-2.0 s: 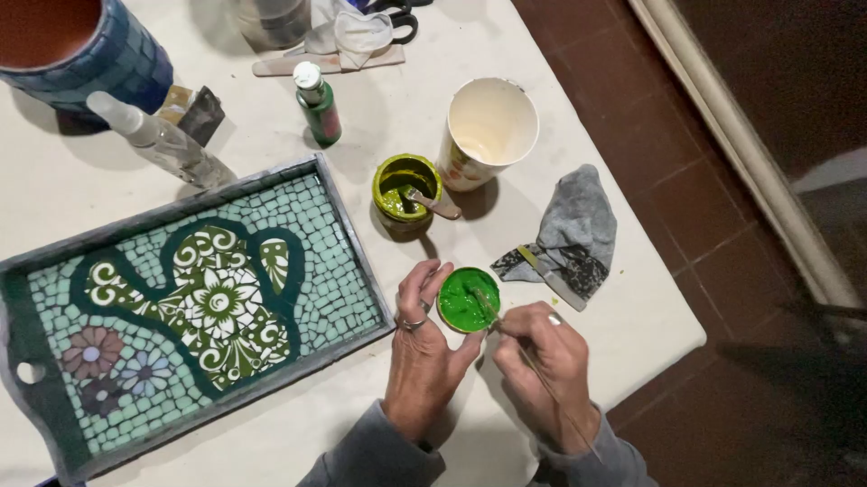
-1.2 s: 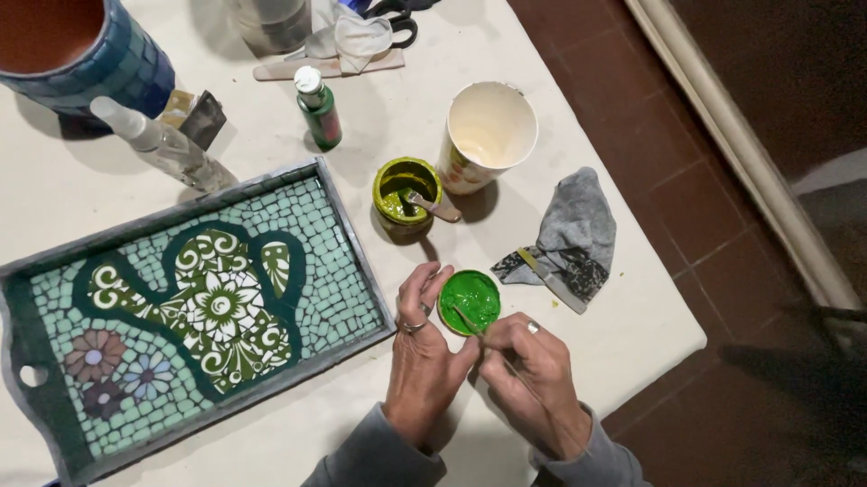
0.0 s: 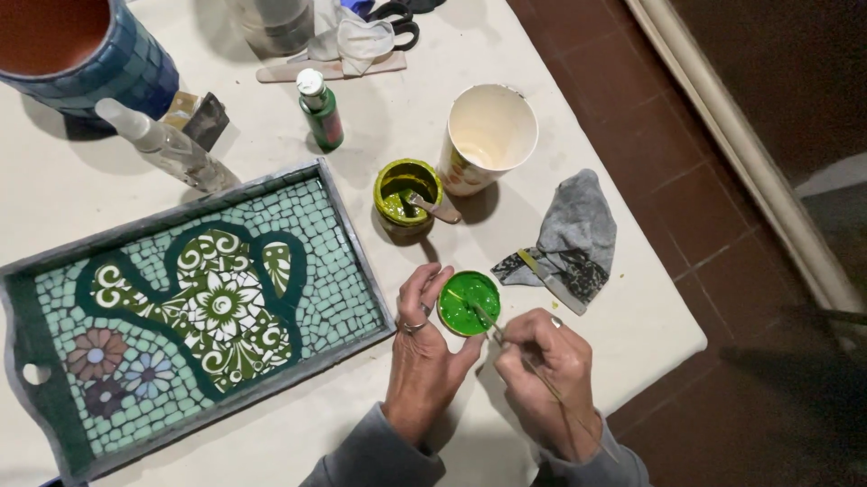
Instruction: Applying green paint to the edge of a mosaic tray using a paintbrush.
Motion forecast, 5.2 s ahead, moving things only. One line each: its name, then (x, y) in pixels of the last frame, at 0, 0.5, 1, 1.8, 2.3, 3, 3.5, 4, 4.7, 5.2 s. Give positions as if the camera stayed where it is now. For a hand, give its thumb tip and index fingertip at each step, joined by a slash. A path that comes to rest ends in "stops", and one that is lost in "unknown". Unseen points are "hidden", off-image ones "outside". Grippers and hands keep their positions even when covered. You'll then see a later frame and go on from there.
thin wooden stick: (527, 361) (530, 368) (525, 374) (558, 389) (581, 373) (561, 388) (590, 380) (592, 377) (576, 372) (585, 371)
right hand: (504, 351)/(503, 350) (512, 359)/(511, 362) (504, 361)/(503, 361) (539, 386)/(529, 375) (549, 359)/(546, 348) (540, 391)/(530, 373) (559, 370)/(555, 358) (550, 354)/(549, 344) (538, 357)/(529, 348) (539, 355)/(535, 346)

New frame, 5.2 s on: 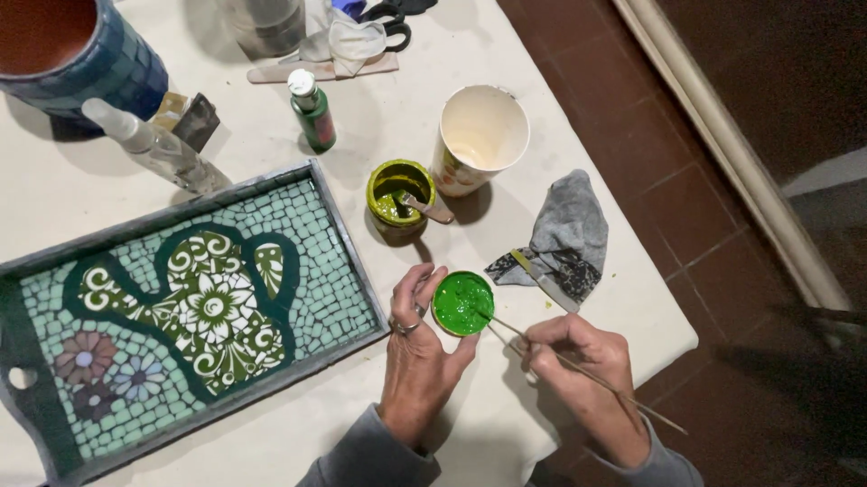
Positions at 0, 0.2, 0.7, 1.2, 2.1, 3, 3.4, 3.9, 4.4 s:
thin wooden stick: (578, 369) (580, 372) (572, 374) (567, 371) (566, 384) (535, 371) (528, 396) (526, 378) (514, 367)
left hand: (473, 333)/(414, 270) (476, 333)/(418, 270) (476, 334)/(419, 271) (477, 333)/(423, 269) (474, 334)/(418, 271) (480, 331)/(429, 285) stops
right hand: (533, 355)/(529, 345) (536, 359)/(529, 347) (535, 363)/(523, 351) (532, 361)/(524, 353) (522, 369)/(516, 366) (512, 355)/(507, 350) (506, 374)/(500, 376) (503, 358)/(494, 353) (493, 349)/(486, 343)

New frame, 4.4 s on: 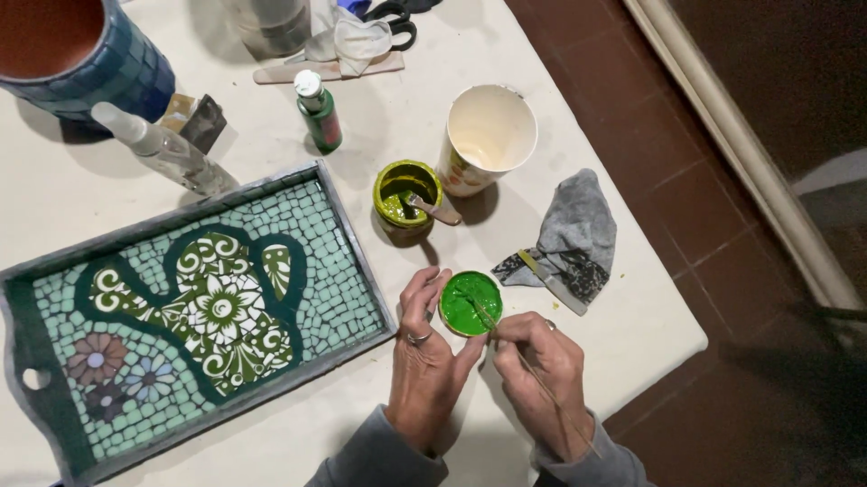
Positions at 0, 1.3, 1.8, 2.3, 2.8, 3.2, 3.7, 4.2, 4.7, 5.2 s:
white jar lid with bright green paint: (470, 303) (472, 308) (472, 311) (485, 315) stops
thin wooden stick: (524, 364) (545, 377) (557, 379) (548, 395) (566, 392) (543, 398) (530, 384) (530, 384) (530, 384) (535, 405)
flat paintbrush with wooden handle: (429, 208) (429, 208) (429, 208) (460, 214) (501, 221) (583, 298) (592, 330) (585, 335) (565, 374) (551, 369)
left hand: (489, 332)/(435, 281) (484, 336)/(434, 281) (486, 339)/(434, 286) (475, 265)/(485, 203) (524, 248)/(527, 235) (593, 359)/(587, 346) (624, 390)/(628, 365) (625, 394)/(622, 373) (477, 383)/(450, 280) (440, 261)/(375, 140)
right hand: (501, 346)/(494, 340) (515, 366)/(507, 356) (525, 358)/(517, 351) (508, 379)/(521, 339) (525, 374)/(530, 352) (517, 367)/(528, 353) (552, 373)/(588, 332) (576, 356)/(576, 320) (535, 398)/(539, 380) (510, 404)/(525, 370)

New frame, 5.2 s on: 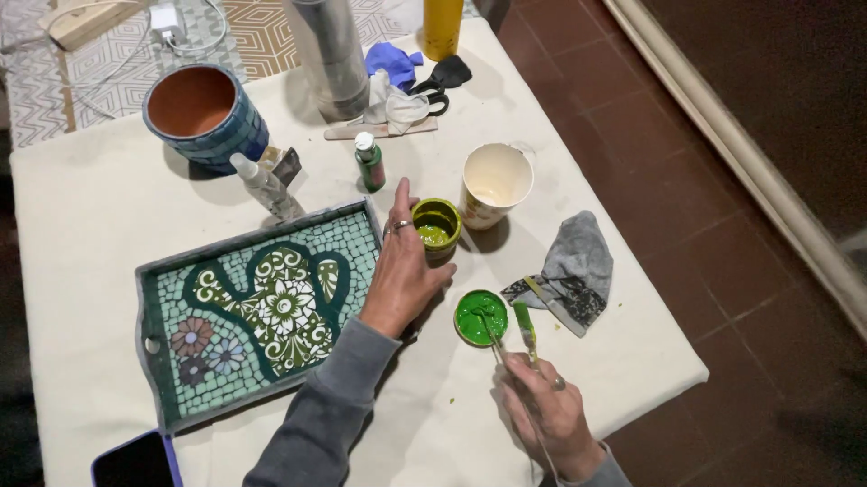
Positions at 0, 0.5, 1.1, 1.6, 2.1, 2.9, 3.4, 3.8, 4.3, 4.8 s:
white jar lid with bright green paint: (481, 318) (481, 318) (485, 332) (436, 268) (443, 263) stops
thin wooden stick: (520, 390) (541, 382) (566, 390) (565, 308) (546, 307) (549, 307) (558, 302) (547, 304) (554, 302) (574, 300)
flat paintbrush with wooden handle: (534, 360) (564, 350) (576, 345) (551, 269) (542, 272) (549, 280) (561, 279) (549, 280) (552, 276) (577, 281)
small jar of olive-green paint: (435, 227) (460, 266) stops
left hand: (449, 271)/(401, 179) (468, 364)/(423, 297) (492, 356)/(462, 315) (456, 300)/(394, 234) (455, 303)/(407, 237) (455, 296)/(409, 239) (457, 296)/(409, 239) (458, 299)/(412, 242) (459, 297)/(412, 242) (457, 292)/(410, 233)
right hand: (501, 389)/(509, 356) (534, 387)/(537, 354) (537, 382)/(548, 357) (532, 309)/(529, 287) (516, 309)/(516, 290) (524, 313)/(523, 291) (536, 312)/(537, 288) (527, 317)/(525, 288) (533, 316)/(527, 289) (550, 314)/(550, 295)

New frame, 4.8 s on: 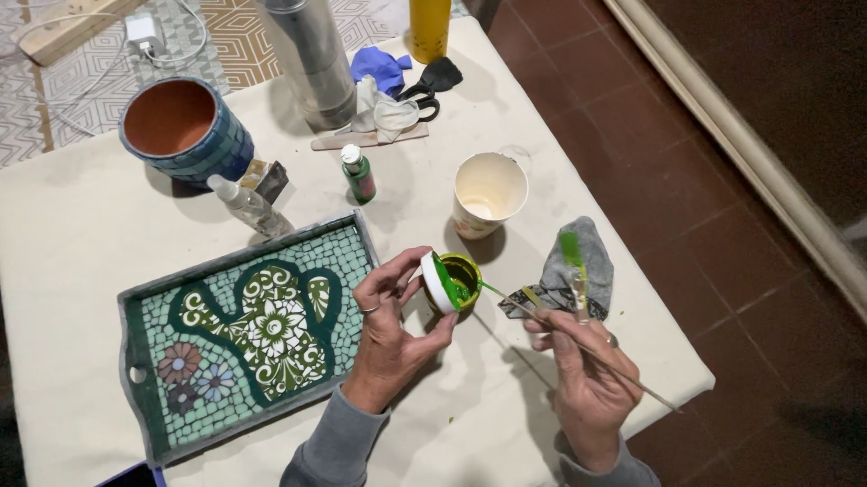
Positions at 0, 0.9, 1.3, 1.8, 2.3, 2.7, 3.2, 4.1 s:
white jar lid with bright green paint: (439, 283) (429, 274) (421, 274) (442, 264) (449, 274) (459, 276) stops
flat paintbrush with wooden handle: (581, 299) (572, 357) (603, 363) (537, 276) (517, 267) (516, 256) (504, 264) (528, 266)
left hand: (454, 315)/(401, 259) (443, 316)/(380, 271) (428, 314)/(371, 264) (432, 285)/(423, 230) (441, 294)/(447, 242) (451, 301)/(450, 240) (456, 306)/(430, 229) (448, 300)/(448, 241)
right hand: (555, 339)/(554, 318) (578, 360)/(573, 347) (615, 377)/(594, 362) (578, 295)/(557, 283) (530, 279)/(516, 265) (539, 259)/(518, 247) (522, 265)/(504, 252) (552, 268)/(537, 265)

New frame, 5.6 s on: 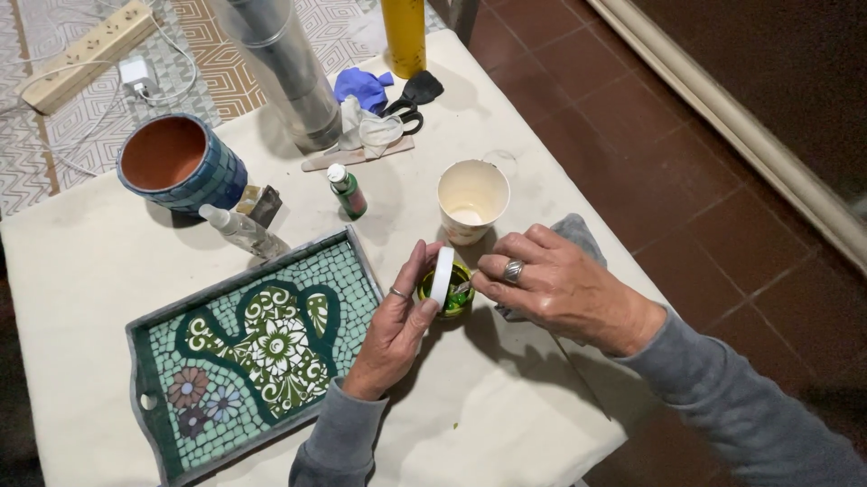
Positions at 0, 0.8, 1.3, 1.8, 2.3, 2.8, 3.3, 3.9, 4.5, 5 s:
white jar lid with bright green paint: (442, 279) (439, 279) (437, 280) (440, 276) (429, 271) (433, 271) (430, 272) (432, 277) (430, 275) (415, 272)
flat paintbrush with wooden handle: (478, 281) (493, 267) (493, 250) (497, 262) (509, 262) (512, 289) (505, 281) (478, 297) (491, 295) (507, 295)
left hand: (436, 305)/(424, 243) (432, 303)/(404, 235) (429, 308)/(389, 235) (435, 301)/(388, 230) (425, 295)/(387, 230) (427, 293)/(390, 230) (424, 296)/(375, 230) (428, 305)/(376, 231) (430, 303)/(388, 235) (404, 297)/(372, 231)
right hand: (483, 284)/(484, 281) (510, 277)/(496, 264) (512, 243)/(496, 246) (515, 255)/(496, 261) (528, 259)/(511, 256) (535, 300)/(519, 290) (531, 290)/(513, 282) (493, 298)/(477, 291) (509, 302)/(499, 287) (520, 308)/(521, 292)

